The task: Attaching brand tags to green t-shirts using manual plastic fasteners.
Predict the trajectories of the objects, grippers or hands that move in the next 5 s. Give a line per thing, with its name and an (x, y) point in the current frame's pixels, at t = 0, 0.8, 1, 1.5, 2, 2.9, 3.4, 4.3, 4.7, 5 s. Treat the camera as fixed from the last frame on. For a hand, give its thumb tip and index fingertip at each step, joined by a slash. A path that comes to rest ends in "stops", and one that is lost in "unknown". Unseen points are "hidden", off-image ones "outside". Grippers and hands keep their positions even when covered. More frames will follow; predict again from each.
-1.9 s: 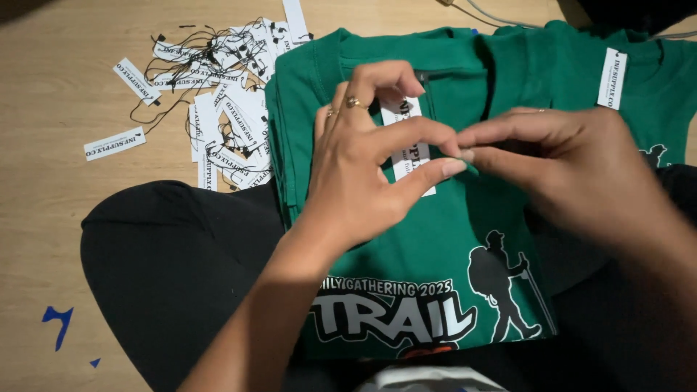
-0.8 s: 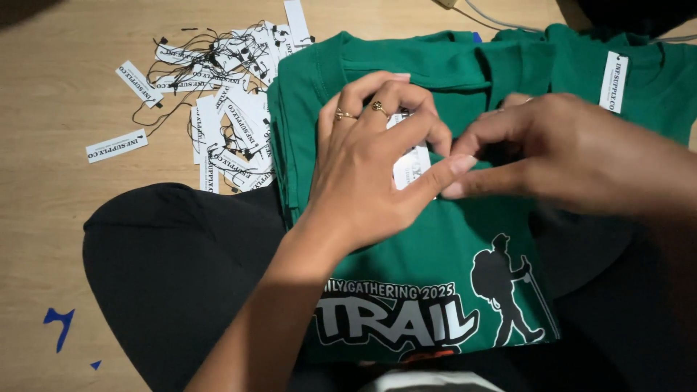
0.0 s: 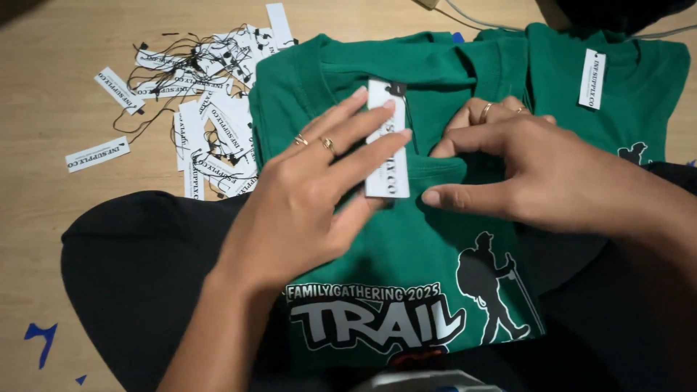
folded green printed t-shirt: (401, 215) (404, 213) (402, 212) (403, 212) (402, 212) (403, 214) (402, 213) (399, 212) (399, 202) (400, 194)
white brand tag with black string fastener: (388, 139) (404, 134) (401, 129) (401, 130) (403, 128) (389, 119) (398, 139) (406, 124) (401, 125) (403, 115)
left hand: (377, 184)/(403, 136) (391, 169)/(408, 108) (384, 157)/(405, 105) (381, 158)/(406, 112) (383, 159)/(406, 113) (360, 136)/(395, 104) (405, 141)/(404, 123) (340, 82)/(339, 33) (277, 77)/(256, 71) (269, 61)/(261, 71)
right hand: (433, 200)/(431, 176) (426, 196)/(429, 147) (411, 184)/(420, 145) (413, 188)/(421, 161) (409, 181)/(429, 167) (403, 172)/(403, 164) (411, 192)/(454, 144) (475, 75)/(443, 38) (511, 51)/(494, 79) (516, 40)/(511, 50)

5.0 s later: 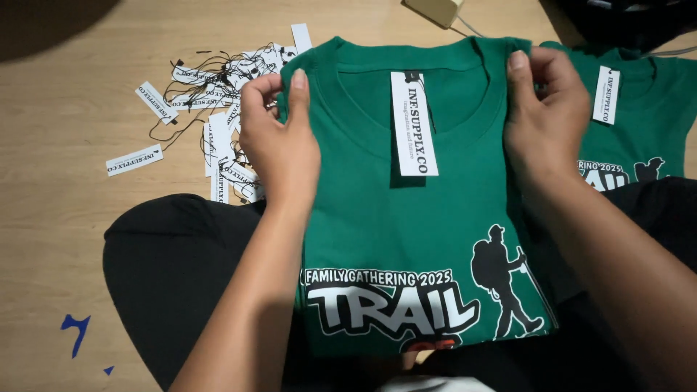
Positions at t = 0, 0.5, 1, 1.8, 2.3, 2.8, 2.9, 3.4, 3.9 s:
white brand tag with black string fastener: (414, 124) (411, 137) (410, 136) (412, 138) (411, 145) (414, 139) stops
left hand: (293, 75)/(286, 85) (304, 162)/(288, 167) (310, 167)/(282, 159) (319, 77)/(268, 80) (306, 104)/(301, 72) (312, 142)/(275, 120) (317, 161)/(266, 116) (338, 197)/(333, 152) (329, 187)/(326, 141)
right hand: (519, 55)/(515, 64) (514, 145)/(523, 159) (510, 153)/(524, 143) (508, 53)/(499, 54) (540, 43)/(556, 28) (520, 133)/(511, 128) (505, 159)/(490, 147) (512, 177)/(508, 151) (531, 164)/(533, 190)

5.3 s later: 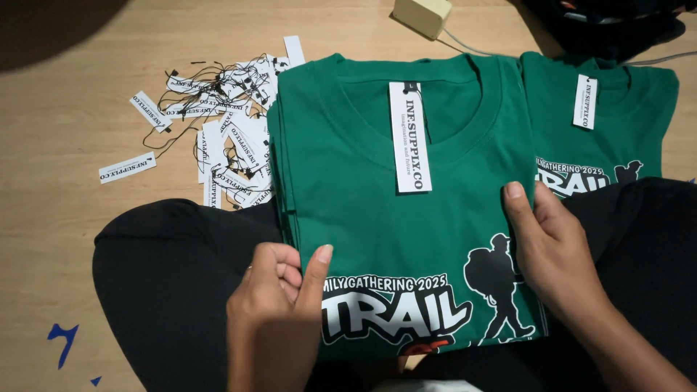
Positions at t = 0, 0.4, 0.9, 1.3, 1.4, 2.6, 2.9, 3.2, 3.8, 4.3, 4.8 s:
folded green printed t-shirt: (412, 205) (413, 208) (412, 206) (413, 209) (414, 211) (421, 213) (417, 215) (414, 222) (489, 158) (655, 119) (636, 118)
white brand tag with black string fastener: (409, 136) (409, 138) (409, 137) (411, 135) (410, 138) (410, 132) (411, 134) (411, 139) (479, 99) (640, 66) (619, 89)
left hand: (325, 255)/(299, 270) (325, 274)/(292, 294) (328, 314)/(294, 323) (332, 261)/(294, 246) (329, 249)/(297, 235) (344, 322)/(340, 312) (319, 278)/(302, 222) (311, 206)/(267, 146) (397, 121)/(388, 58) (559, 81)/(585, 16) (553, 111)/(564, 63)
right hand: (513, 188)/(521, 226) (504, 202)/(498, 218) (502, 213)/(491, 228) (500, 189)/(502, 207) (495, 200)/(484, 188) (515, 280)/(478, 260) (519, 256)/(491, 233) (515, 191)/(535, 123) (581, 133)/(599, 63) outside (692, 109)/(694, 73)

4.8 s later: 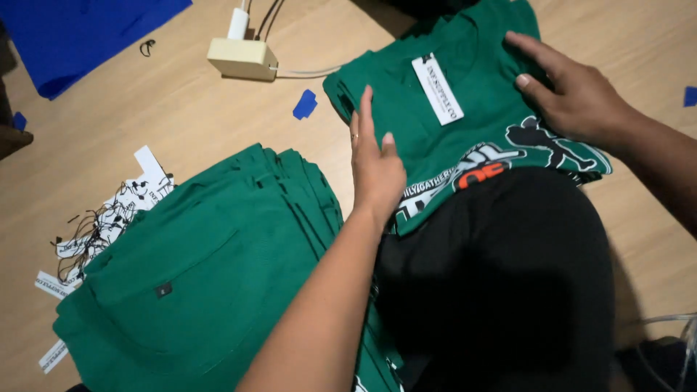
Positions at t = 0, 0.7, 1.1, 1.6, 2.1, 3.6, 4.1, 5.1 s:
folded green printed t-shirt: (463, 120) (438, 123) (395, 130) (395, 124) (389, 128) stops
white brand tag with black string fastener: (438, 89) (417, 76) (370, 87) stops
left hand: (384, 140)/(367, 89) (379, 127)/(345, 136) (337, 152)/(310, 151) (389, 123)/(347, 96) (395, 104)/(352, 51) (143, 328)/(158, 321) (175, 324)/(182, 319) (159, 306)/(170, 306)
right hand: (521, 80)/(511, 32) (477, 104)/(503, 64) (431, 105)/(443, 63) (414, 134)/(406, 67) (408, 126)/(405, 72) (150, 341)/(138, 336) (157, 337)/(141, 334) (159, 339)/(141, 336)

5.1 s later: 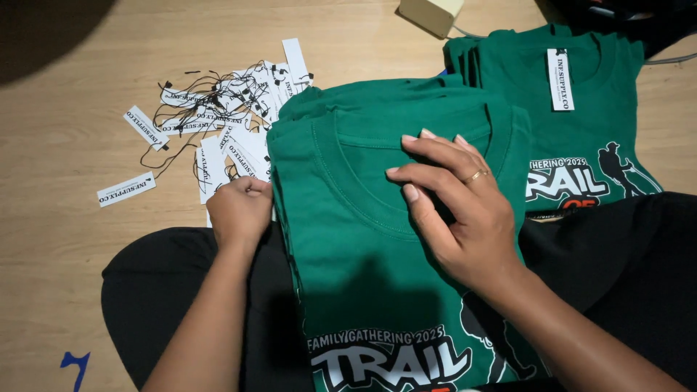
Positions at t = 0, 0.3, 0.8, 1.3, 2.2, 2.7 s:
left hand: (265, 187)/(271, 192) (260, 173)/(257, 188) (258, 161)/(252, 190) (260, 173)/(258, 183) (256, 167)/(258, 158) (254, 183)/(262, 181)

